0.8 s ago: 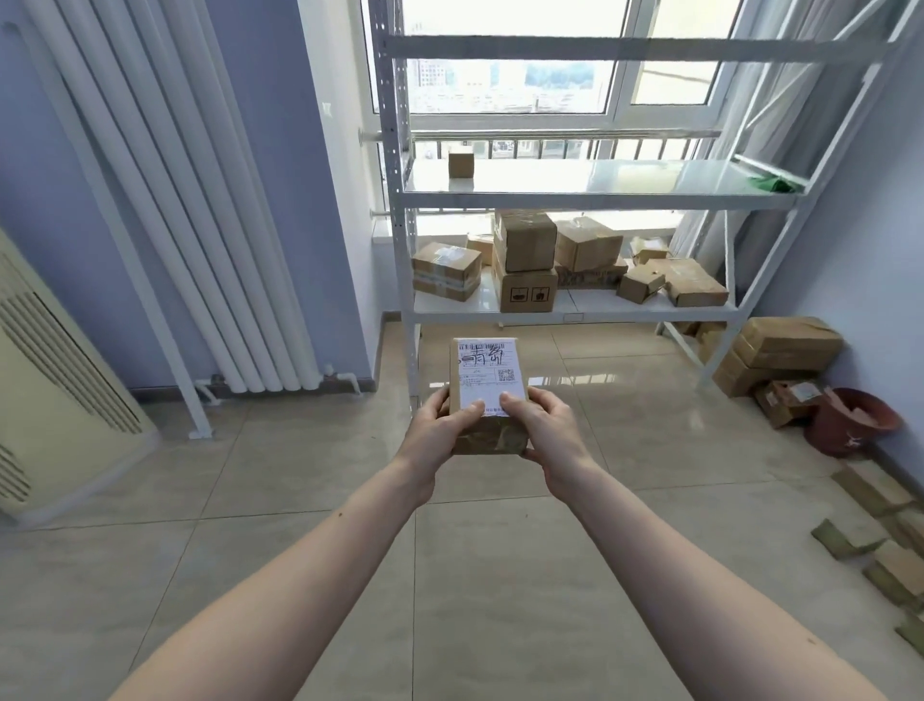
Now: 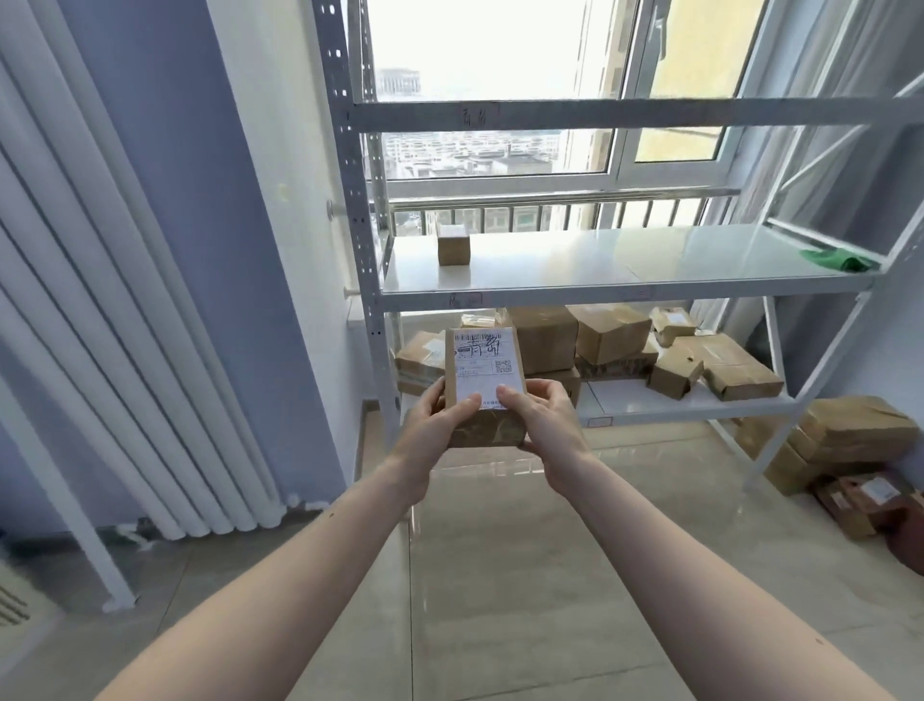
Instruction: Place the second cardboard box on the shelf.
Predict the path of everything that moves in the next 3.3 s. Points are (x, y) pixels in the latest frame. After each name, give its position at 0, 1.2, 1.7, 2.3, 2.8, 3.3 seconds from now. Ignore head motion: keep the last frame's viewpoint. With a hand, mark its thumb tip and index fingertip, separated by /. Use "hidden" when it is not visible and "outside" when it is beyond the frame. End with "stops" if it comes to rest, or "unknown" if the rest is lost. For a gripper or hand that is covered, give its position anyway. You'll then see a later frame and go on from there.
cardboard box with white shipping label: (485, 386) (485, 79) (479, 67) (478, 74) (471, 75) (466, 77)
left hand: (480, 398)/(477, 377) (487, 106)/(466, 66) (478, 70)/(471, 55) (482, 78)/(459, 69) (469, 92)/(456, 90) (457, 94)/(448, 84)
right hand: (495, 387)/(516, 383) (496, 95)/(496, 81) (491, 51)/(495, 46) (480, 74)/(491, 66) (479, 85)/(486, 75) (472, 86)/(480, 76)

